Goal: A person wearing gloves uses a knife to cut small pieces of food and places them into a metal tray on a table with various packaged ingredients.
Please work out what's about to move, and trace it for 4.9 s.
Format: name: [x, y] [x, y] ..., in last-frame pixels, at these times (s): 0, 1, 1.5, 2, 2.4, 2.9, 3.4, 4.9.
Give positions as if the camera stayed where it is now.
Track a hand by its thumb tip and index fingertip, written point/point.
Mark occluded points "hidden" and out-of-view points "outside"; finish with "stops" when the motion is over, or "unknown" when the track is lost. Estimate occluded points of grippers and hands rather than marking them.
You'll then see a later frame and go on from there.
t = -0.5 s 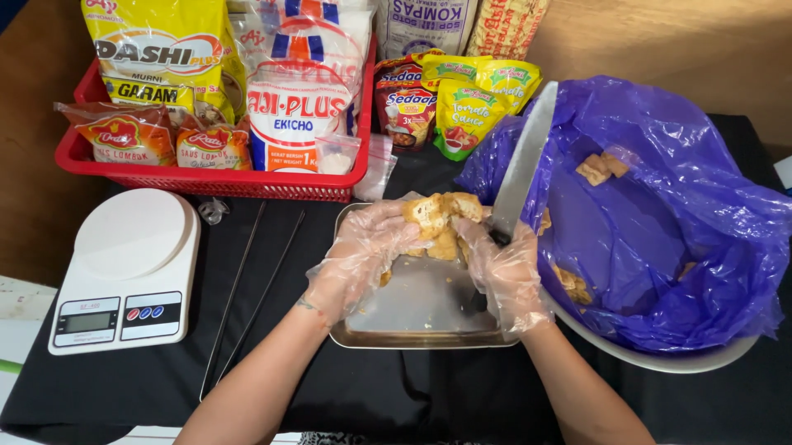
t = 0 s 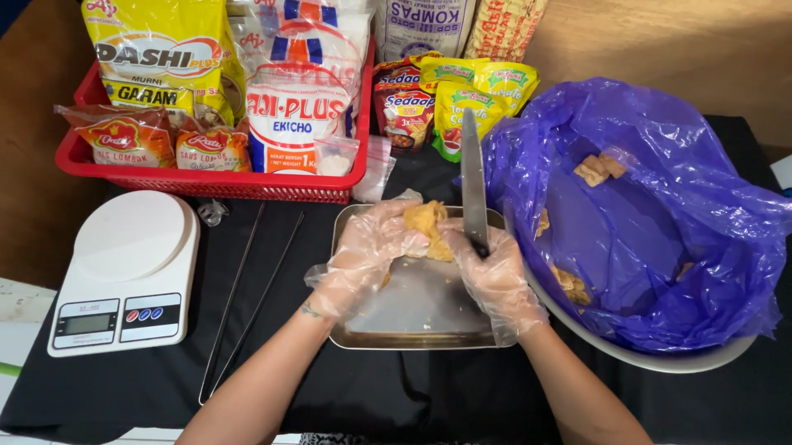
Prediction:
kitchen knife with black handle: [473, 188] [504, 172] [599, 161] [575, 239] [567, 249] [650, 208] [521, 162] [415, 210]
fried tofu piece: [424, 220] [420, 270] [407, 275] stops
fried tofu piece: [572, 287] [572, 287] [572, 287] [572, 287] [569, 281] [620, 257] [448, 227] [383, 207]
left hand: [432, 239]/[421, 202] [425, 265]/[433, 260] [411, 224]/[397, 253] [390, 224]/[398, 228] [357, 200]/[408, 178] [359, 200]/[408, 178] [430, 264]/[428, 198] [394, 198]/[392, 185]
right hand: [445, 222]/[445, 215] [466, 208]/[463, 194] [544, 226]/[553, 207] [588, 299]/[578, 269] [557, 294]/[563, 273] [608, 271]/[618, 247] [452, 235]/[473, 216] [447, 248]/[447, 215]

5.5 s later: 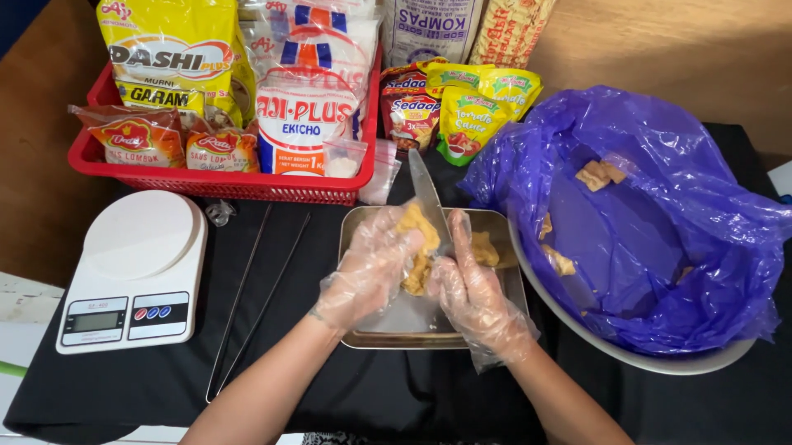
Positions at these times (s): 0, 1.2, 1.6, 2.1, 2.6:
kitchen knife with black handle: [429, 208] [403, 215] [423, 210] [446, 199] [474, 192]
fried tofu piece: [417, 226] [395, 215] [423, 220] [420, 229] [430, 222]
left hand: [430, 231]/[420, 209] [414, 217]/[414, 205] [437, 238]/[423, 189] [415, 238]/[412, 187] [408, 231]/[421, 194]
right hand: [453, 262]/[451, 223] [424, 265]/[427, 216] [435, 258]/[439, 215] [443, 245]/[448, 215] [470, 258]/[478, 236]

